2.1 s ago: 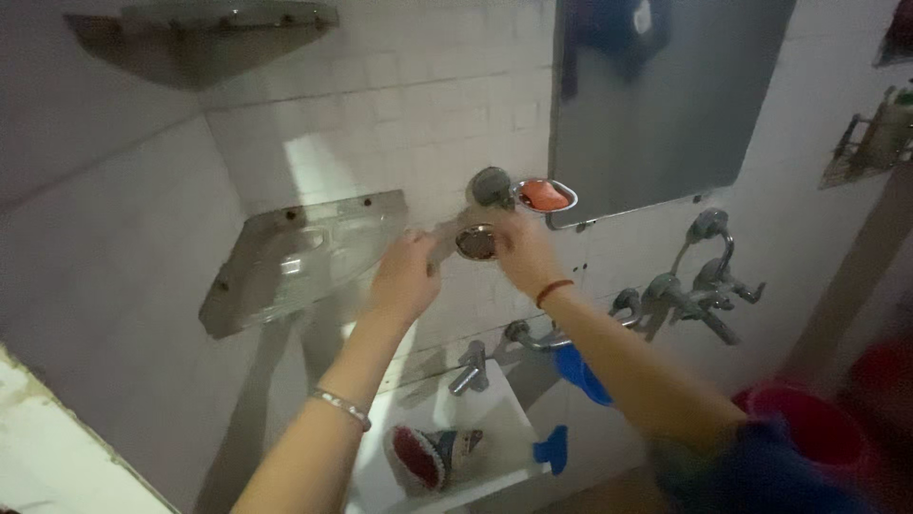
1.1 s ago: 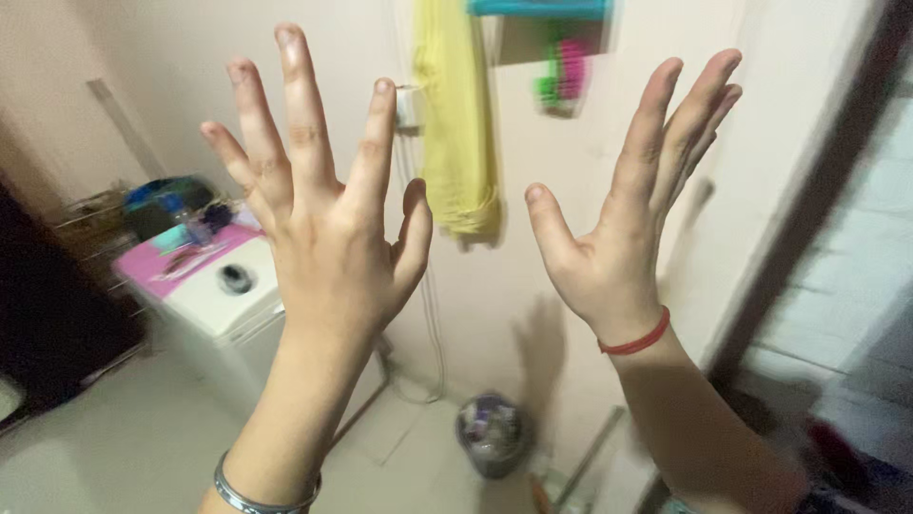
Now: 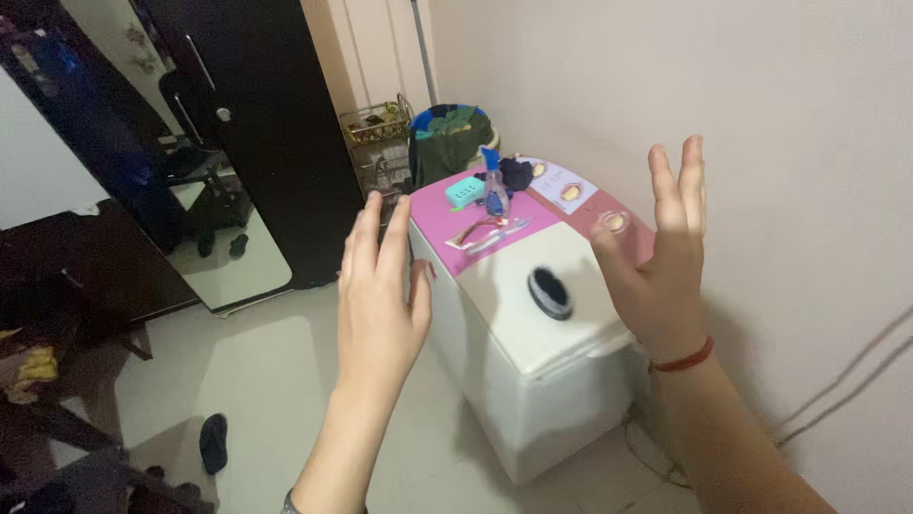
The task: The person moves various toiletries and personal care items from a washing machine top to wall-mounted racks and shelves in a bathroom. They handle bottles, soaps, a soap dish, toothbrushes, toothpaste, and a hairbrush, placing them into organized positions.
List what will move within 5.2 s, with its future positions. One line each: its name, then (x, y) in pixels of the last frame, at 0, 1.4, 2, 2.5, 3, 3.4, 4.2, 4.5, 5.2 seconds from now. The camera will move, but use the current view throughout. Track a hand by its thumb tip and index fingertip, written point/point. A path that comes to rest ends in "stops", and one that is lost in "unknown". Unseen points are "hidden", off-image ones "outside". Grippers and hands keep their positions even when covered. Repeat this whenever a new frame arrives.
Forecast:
mint green soap dish: (465, 191) (465, 191) (502, 192) (512, 190) (513, 172) (506, 162) (499, 141) (497, 136) (545, 113)
dark blue face wash tube: hidden (514, 171) (514, 171) (514, 171) (532, 199) (523, 173) (518, 127) (519, 120) (587, 78)
clear spray bottle with blue nozzle: (495, 187) (495, 187) (495, 187) (495, 187) (495, 187) (495, 187) (541, 183) (553, 188) (608, 213)
left hand: (420, 266)/(402, 199) (500, 192)/(509, 184) (512, 204)/(524, 190) (520, 200)/(519, 197) (517, 185)/(524, 188) (521, 166)/(530, 180) (522, 146)/(533, 159) (523, 140)/(535, 153) (607, 112)/(628, 135)
right hand: (602, 223)/(653, 153) (534, 251)/(560, 259) (570, 256)/(610, 266) (523, 215)/(531, 222) (534, 230)/(535, 240) (533, 206)/(532, 210) (548, 201)/(586, 208) (563, 204)/(581, 214) (609, 212)/(633, 221)

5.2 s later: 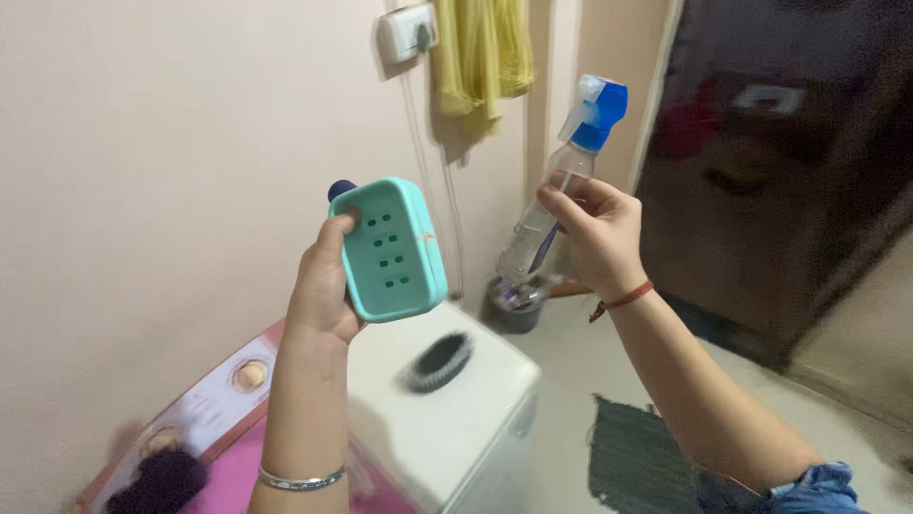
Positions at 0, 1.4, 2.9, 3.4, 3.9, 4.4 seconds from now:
mint green soap dish: (389, 250) outside outside outside stops
dark blue face wash tube: (341, 191) hidden outside outside stops
clear spray bottle with blue nozzle: (559, 186) outside outside outside outside outside
left hand: (347, 215)/(376, 209) outside outside outside stops
right hand: (546, 193)/(545, 182) outside outside outside outside outside

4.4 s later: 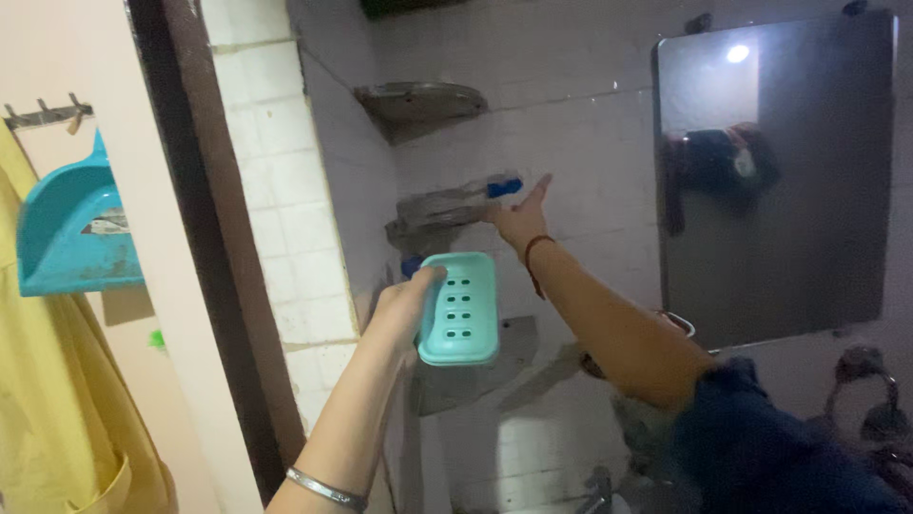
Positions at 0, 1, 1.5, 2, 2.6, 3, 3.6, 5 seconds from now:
mint green soap dish: (458, 308) (511, 367) (453, 346) (457, 345) (462, 345) (477, 352) (464, 352) hidden
dark blue face wash tube: (411, 267) (590, 338) (619, 341) (611, 338) (570, 331) (560, 311) (516, 317) hidden
left hand: (439, 271)/(450, 287) (490, 331)/(472, 355) (424, 318)/(421, 307) (507, 373)/(485, 345) (454, 371)/(462, 352) (453, 362)/(456, 353) (439, 362)/(442, 356) unknown
right hand: (482, 210)/(548, 179) (596, 317)/(585, 332) (618, 317)/(604, 333) (616, 321)/(592, 333) (590, 325)/(585, 330) (581, 306)/(575, 309) (532, 312)/(543, 311) outside

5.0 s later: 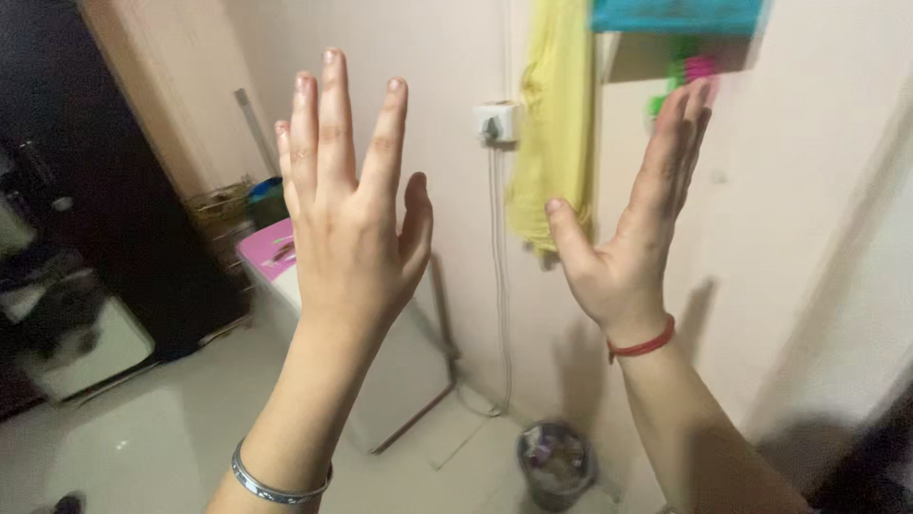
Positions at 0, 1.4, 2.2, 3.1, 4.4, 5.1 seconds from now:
metal tongue cleaner with green tips: hidden (291, 219) (291, 219) (328, 245) (310, 185) (302, 169)
Colgate toothpaste and toothbrushes: (281, 253) (281, 253) (281, 253) (318, 245) (307, 232) (261, 168)
left hand: (404, 182)/(395, 84) (156, 173)/(135, 142) (273, 194)/(277, 185) (320, 248)/(320, 248) (314, 190)/(309, 198) (313, 173)/(306, 183)
right hand: (556, 194)/(680, 105) (295, 167)/(311, 153) (335, 228)/(356, 243) (340, 258)/(355, 262) (321, 248)/(333, 255) (304, 197)/(307, 199)

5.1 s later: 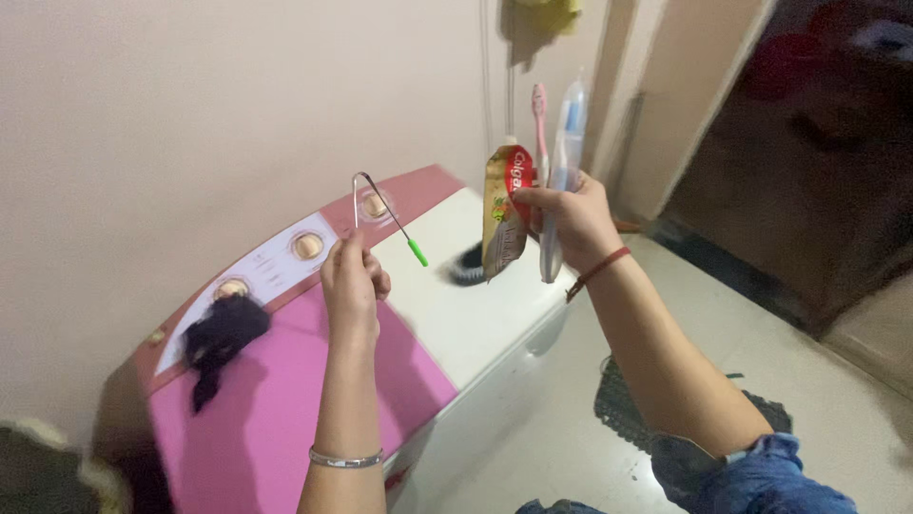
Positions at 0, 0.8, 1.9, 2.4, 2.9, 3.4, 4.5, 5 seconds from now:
metal tongue cleaner with green tips: (378, 217) (822, 94) outside outside outside outside outside outside
Colgate toothpaste and toothbrushes: (535, 193) outside outside outside outside outside outside outside
left hand: (354, 226)/(361, 258) (775, 97)/(776, 124) outside outside outside outside outside outside
right hand: (522, 193)/(533, 187) outside outside outside outside outside outside outside

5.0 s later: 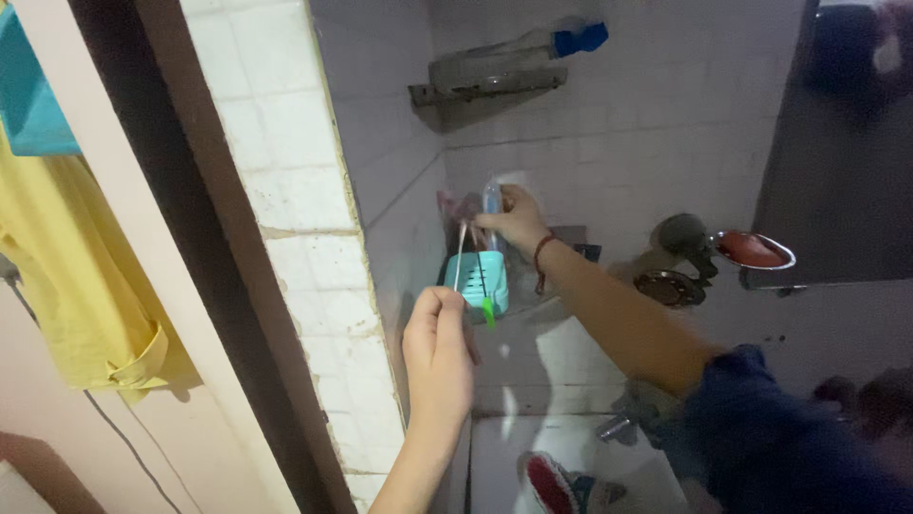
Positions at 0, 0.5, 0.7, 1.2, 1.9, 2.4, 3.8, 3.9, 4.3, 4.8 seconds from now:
mint green soap dish: (476, 283) (476, 283) (472, 282) (461, 279) (463, 274) (464, 275) (453, 274) (458, 271) (459, 268) (435, 280)
metal tongue cleaner with green tips: (472, 268) (495, 206) (511, 196) (514, 212) (507, 214) (515, 218) (493, 210) (493, 217) (513, 246) (483, 262)
left hand: (451, 294)/(467, 312) (463, 240)/(479, 257) (476, 229)/(488, 239) (452, 280)/(454, 257) (482, 289)/(466, 271) (489, 300)/(476, 285) (479, 299)/(467, 282) (481, 298)/(469, 282) (481, 292)/(469, 275) (449, 268)/(429, 222)
right hand: (479, 221)/(490, 198) (516, 169)/(489, 175) (523, 166)/(505, 174) (531, 186)/(520, 188) (529, 189)/(521, 191) (523, 200)/(517, 202) (521, 193)/(509, 189) (509, 200)/(498, 197) (493, 234)/(495, 242) (495, 201)/(528, 142)

